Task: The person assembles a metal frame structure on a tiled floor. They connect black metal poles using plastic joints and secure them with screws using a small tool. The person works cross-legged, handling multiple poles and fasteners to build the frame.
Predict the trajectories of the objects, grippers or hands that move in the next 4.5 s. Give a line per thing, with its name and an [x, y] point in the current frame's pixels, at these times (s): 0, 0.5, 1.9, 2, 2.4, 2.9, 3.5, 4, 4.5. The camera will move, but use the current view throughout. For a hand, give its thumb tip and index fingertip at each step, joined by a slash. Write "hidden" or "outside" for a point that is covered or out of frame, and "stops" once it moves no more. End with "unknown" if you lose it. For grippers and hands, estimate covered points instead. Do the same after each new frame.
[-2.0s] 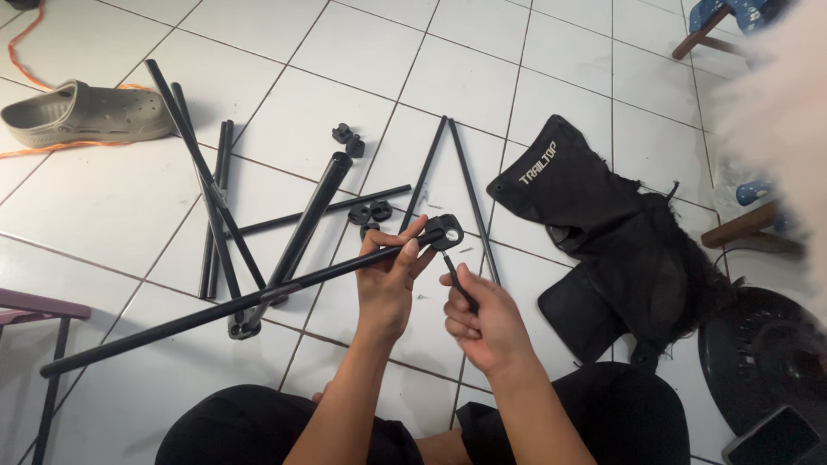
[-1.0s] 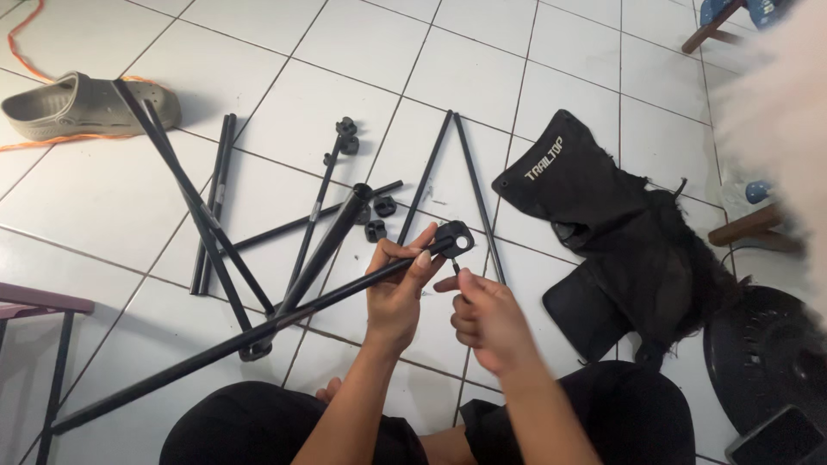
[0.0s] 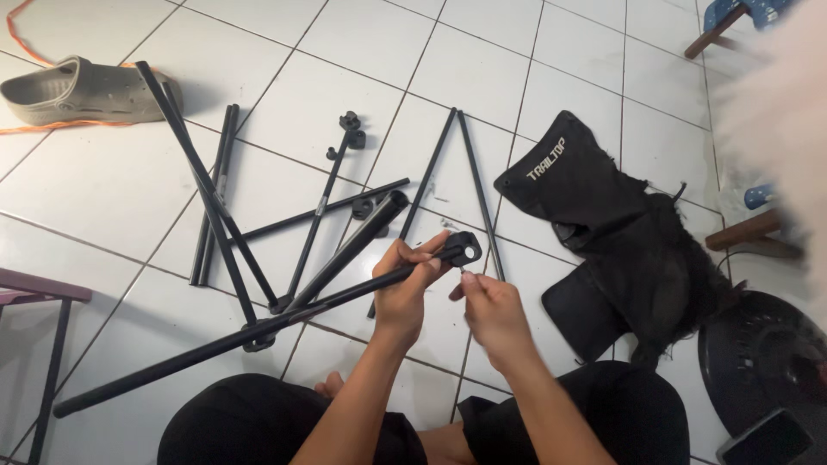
black folding pole frame with plastic joints: [265, 323] [267, 317] [351, 329] [356, 338] [384, 332] [365, 288] [357, 306] [353, 300] [331, 299]
small black screwdriver: [469, 284] [468, 284] [497, 362] [497, 362] hidden hidden hidden hidden hidden
left hand: [433, 261]/[424, 264] [430, 260]/[422, 263] [423, 333]/[426, 322] [418, 347]/[422, 337] [302, 260]/[277, 256] [334, 219]/[317, 194] [309, 238]/[322, 222] [352, 249]/[316, 227] [323, 192]/[303, 150]
right hand: [466, 276]/[456, 300] [467, 273]/[462, 305] [391, 350]/[394, 281] [387, 330]/[391, 291] [411, 330]/[415, 298] [428, 308]/[439, 285] [421, 322]/[428, 303] [427, 332]/[435, 312] [433, 335]/[436, 313]

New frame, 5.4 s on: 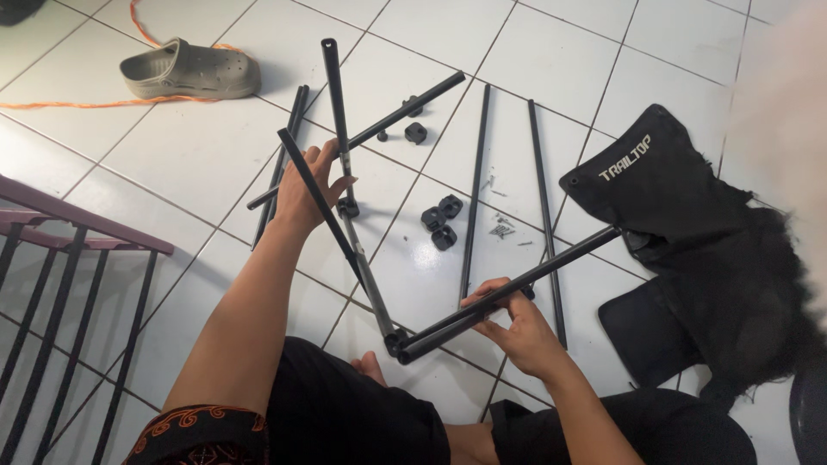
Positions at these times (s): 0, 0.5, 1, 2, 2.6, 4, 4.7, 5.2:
black folding pole frame with plastic joints: [375, 291] [374, 283] [362, 274] [356, 275] [348, 274] [335, 281] [341, 272] [345, 271]
left hand: [353, 183]/[338, 146] [347, 181]/[351, 135] [302, 125]/[301, 148] [321, 146]/[321, 142] [305, 152]/[292, 151] [283, 157]/[272, 154] [296, 174]/[290, 157] [278, 220]/[255, 192]
right hand: [467, 320]/[474, 296] [461, 327]/[471, 303] [465, 328]/[473, 308] [450, 321]/[462, 302] [449, 326]/[459, 304] [441, 328]/[452, 306] [438, 320]/[451, 304] [426, 319]/[438, 296]

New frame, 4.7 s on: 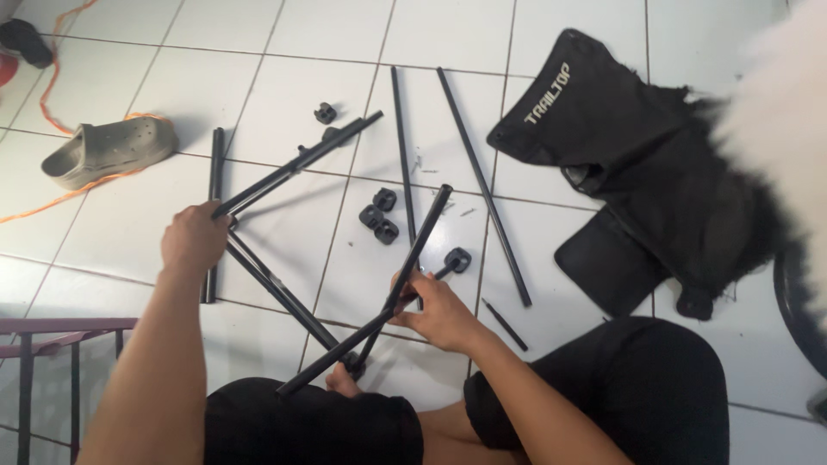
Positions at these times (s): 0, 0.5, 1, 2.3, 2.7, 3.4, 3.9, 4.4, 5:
black folding pole frame with plastic joints: [291, 300] [280, 300] [270, 276] [281, 289] [290, 293] [299, 288] [302, 293] [304, 290] [300, 281]
crossed pair of black poles: [216, 198] [216, 198] [194, 203] [359, 277] [340, 278] [417, 246] [411, 234] [404, 223] [424, 229]
left hand: [229, 219]/[219, 204] [220, 269]/[192, 248] [213, 266]/[202, 266] [427, 354]/[412, 348] [387, 328]/[380, 315] [379, 307]/[385, 301] [409, 325]/[396, 297] [407, 323]/[388, 304] [372, 309]/[368, 309]
right hand: [385, 319]/[394, 300] [372, 321]/[380, 296] [376, 318]/[387, 292] [395, 264]/[352, 288] [366, 318]/[354, 294] [398, 295]/[408, 273] [404, 295]/[414, 250] [404, 296]/[400, 279] [448, 269]/[444, 244]

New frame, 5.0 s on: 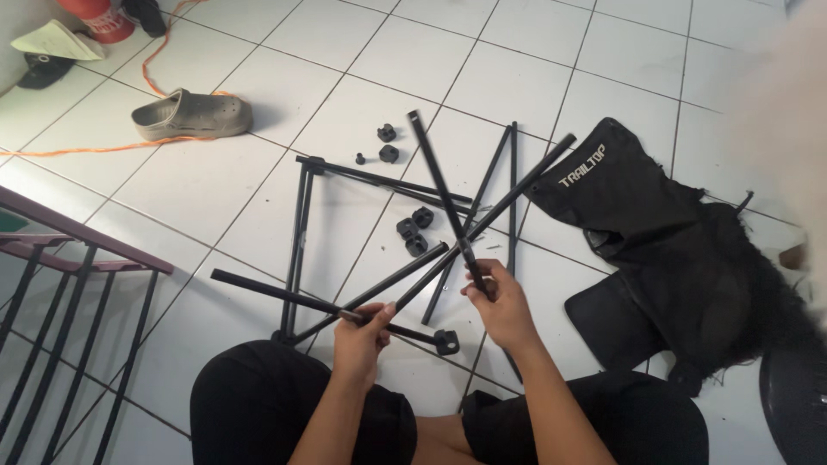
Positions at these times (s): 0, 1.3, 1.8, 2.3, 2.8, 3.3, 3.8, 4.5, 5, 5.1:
black folding pole frame with plastic joints: [336, 265] [333, 258] [333, 268] [336, 266] [320, 262] [326, 263] [332, 267] [327, 262] [337, 243] [327, 232]
crossed pair of black poles: [463, 242] [537, 258] [526, 293] [459, 343] [438, 342] [468, 325] [505, 254] [473, 239] [446, 226] [434, 214]
left hand: [392, 306]/[387, 306] [356, 310]/[359, 304] [373, 295]/[374, 295] [395, 301]/[366, 282] [374, 287]/[348, 269] [372, 294]/[371, 284] [370, 300]/[369, 291] [388, 311]/[381, 301] [391, 303]/[399, 308] [377, 300]/[388, 301]
right hand: [467, 287]/[468, 265] [520, 261]/[527, 254] [475, 296]/[506, 284] [416, 354]/[442, 333] [447, 369]/[430, 324] [463, 332]/[466, 320] [505, 248]/[509, 240] [465, 238]/[471, 233] [443, 229]/[444, 225] [427, 215]/[430, 212]

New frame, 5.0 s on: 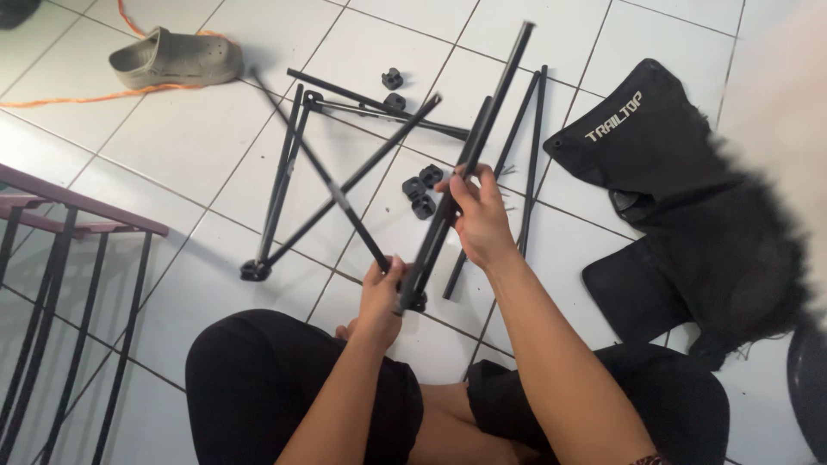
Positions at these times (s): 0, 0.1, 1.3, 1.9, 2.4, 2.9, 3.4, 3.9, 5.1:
black folding pole frame with plastic joints: [339, 194] [327, 181] [300, 179] [314, 175] [320, 172] [317, 171] [319, 172] [322, 190] [386, 147]
crossed pair of black poles: [460, 177] [448, 162] [383, 97] [368, 118] [337, 122] [334, 121] [352, 121] [370, 131] [327, 110]
left hand: [398, 259]/[406, 264] [383, 257]/[395, 257] [331, 241]/[340, 224] [334, 241]/[345, 225] [344, 243]/[346, 228] [343, 245]/[346, 230] [326, 243]/[335, 234] [322, 240]/[325, 244] [356, 237]/[363, 235]
right hand: [456, 180]/[458, 175] [439, 164]/[443, 161] [366, 101]/[378, 86] [350, 128]/[365, 112] [320, 133]/[331, 112] [317, 134]/[325, 115] [335, 134]/[348, 116] [346, 144]/[363, 127] [334, 137]/[341, 103]

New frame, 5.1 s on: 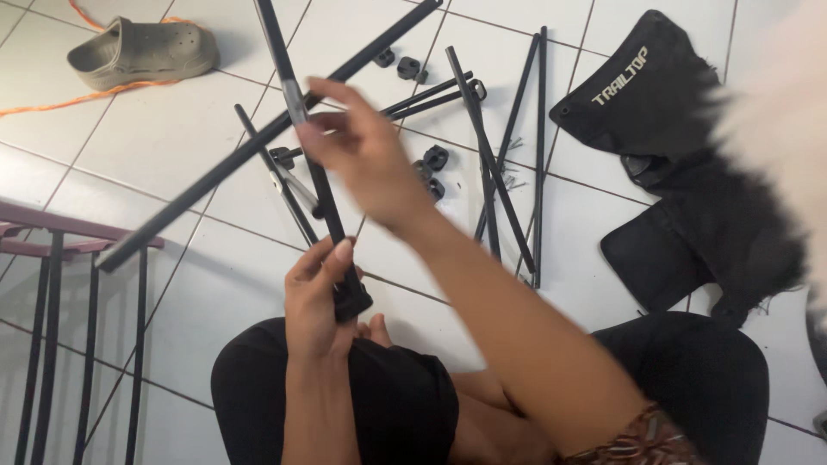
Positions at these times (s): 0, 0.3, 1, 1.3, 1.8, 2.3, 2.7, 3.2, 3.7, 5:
black folding pole frame with plastic joints: [368, 142] [350, 127] [295, 138] [308, 133] [332, 134] [321, 135] [310, 138] [292, 136] [339, 91] [329, 97]
crossed pair of black poles: [296, 106] [266, 69] [248, 82] [256, 84] [252, 87] [247, 91] [243, 95] [237, 86] [278, 21] [287, 29]
small black screwdriver: [516, 304] [516, 304] [516, 304] [516, 304] [516, 304] [516, 304] [516, 304] [517, 298] [518, 294] [389, 190]
small silver screw: hidden hidden [509, 170] [381, 250] [340, 266] [328, 265] [328, 265] [348, 255] hidden [385, 188]
left hand: [346, 246]/[353, 241] [323, 193]/[332, 198] [308, 205]/[320, 205] [314, 209]/[327, 207] [308, 213]/[324, 210] [313, 213]/[321, 215] [313, 210]/[320, 218] [312, 202]/[318, 208] [349, 136]/[356, 146] [352, 139]/[359, 148]
right hand: [308, 138]/[312, 96] [519, 157]/[519, 151] [514, 175]/[517, 173] [393, 254]/[388, 243] [352, 274]/[349, 264] [335, 276]/[340, 267] [328, 269]/[344, 266] [404, 265]/[416, 250] [527, 312]/[535, 296] [425, 197]/[418, 176]

